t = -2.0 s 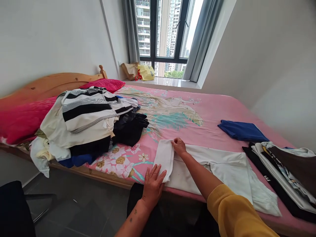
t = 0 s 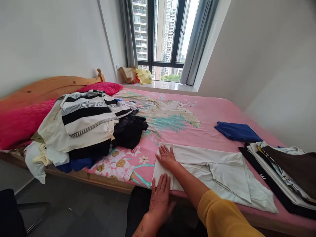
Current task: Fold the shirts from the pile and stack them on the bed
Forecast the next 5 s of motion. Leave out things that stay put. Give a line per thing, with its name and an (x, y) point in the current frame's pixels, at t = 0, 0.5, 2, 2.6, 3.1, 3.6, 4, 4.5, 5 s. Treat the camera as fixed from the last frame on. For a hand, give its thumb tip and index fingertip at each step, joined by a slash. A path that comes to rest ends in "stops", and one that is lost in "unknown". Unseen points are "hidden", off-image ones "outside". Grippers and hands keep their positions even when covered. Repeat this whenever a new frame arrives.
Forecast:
white T-shirt with black lettering: (211, 171) (209, 173) (237, 168) (238, 167) (241, 168) (244, 169) stops
left hand: (171, 198)/(171, 179) (152, 171)/(154, 162) (256, 175)/(247, 158) (260, 173)/(250, 158) unknown
right hand: (157, 154)/(159, 147) (158, 163)/(161, 154) unknown

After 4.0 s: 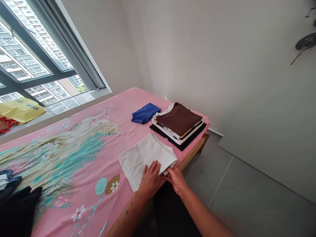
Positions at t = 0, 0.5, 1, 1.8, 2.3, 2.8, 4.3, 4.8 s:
white T-shirt with black lettering: (147, 160) (146, 159) (147, 160) (147, 162) (142, 165) (125, 186) (124, 201) (124, 201)
left hand: (157, 176)/(161, 165) (159, 175)/(163, 163) (163, 176)/(165, 164) (170, 173)/(169, 160) (164, 163)/(161, 153) (97, 178)/(112, 173) (91, 216)/(91, 225) (88, 214)/(91, 223)
right hand: (165, 167)/(164, 164) (160, 169)/(158, 176) (158, 177)/(159, 186) (173, 162)/(175, 161) (167, 159)/(167, 160) (153, 154)/(149, 149) (135, 168)/(139, 170) (133, 167)/(137, 168)

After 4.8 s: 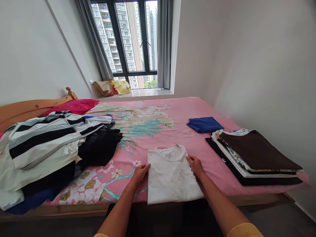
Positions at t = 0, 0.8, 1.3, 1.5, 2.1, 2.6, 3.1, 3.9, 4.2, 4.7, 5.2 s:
left hand: (151, 164)/(148, 170) (151, 160)/(146, 166) (149, 161)/(146, 165) (148, 158)/(146, 164) (149, 155)/(146, 160) (150, 152)/(149, 158) (156, 149)/(154, 145) (149, 160)/(148, 157) (148, 162)/(147, 161) (151, 167)/(148, 162) (150, 171)/(148, 166)
right hand: (187, 157)/(188, 160) (187, 156)/(187, 160) (188, 155)/(190, 160) (187, 153)/(187, 157) (186, 150)/(186, 154) (185, 149)/(185, 153) (185, 149)/(186, 154) (188, 150)/(187, 156) (190, 162)/(189, 167) (188, 164)/(189, 168) (192, 164)/(195, 170)

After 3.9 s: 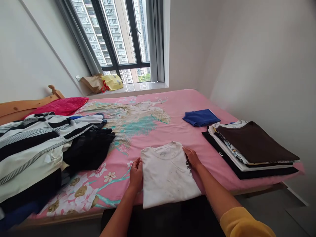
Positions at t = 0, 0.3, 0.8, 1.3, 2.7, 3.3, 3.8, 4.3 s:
left hand: (143, 162)/(142, 158) (142, 164)/(141, 162) (145, 169)/(142, 163) (143, 174)/(142, 167) (146, 178)/(143, 167) (145, 183)/(141, 171) (147, 189)/(143, 176) (147, 195)/(142, 180)
right hand: (183, 148)/(184, 154) (186, 160)/(185, 165) (185, 163)/(186, 167) (188, 162)/(192, 168) (188, 169)/(190, 174) (190, 175)/(195, 181) (193, 179)/(199, 186) (194, 186)/(202, 194)

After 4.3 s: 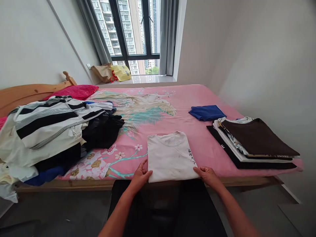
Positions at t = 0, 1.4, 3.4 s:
white T-shirt with black lettering: (170, 157) (171, 157) (252, 124)
left hand: (153, 170)/(148, 159) (154, 173)/(145, 166) (251, 135)/(245, 135)
right hand: (194, 167)/(201, 175) (193, 169)/(195, 168) (290, 133)/(288, 132)

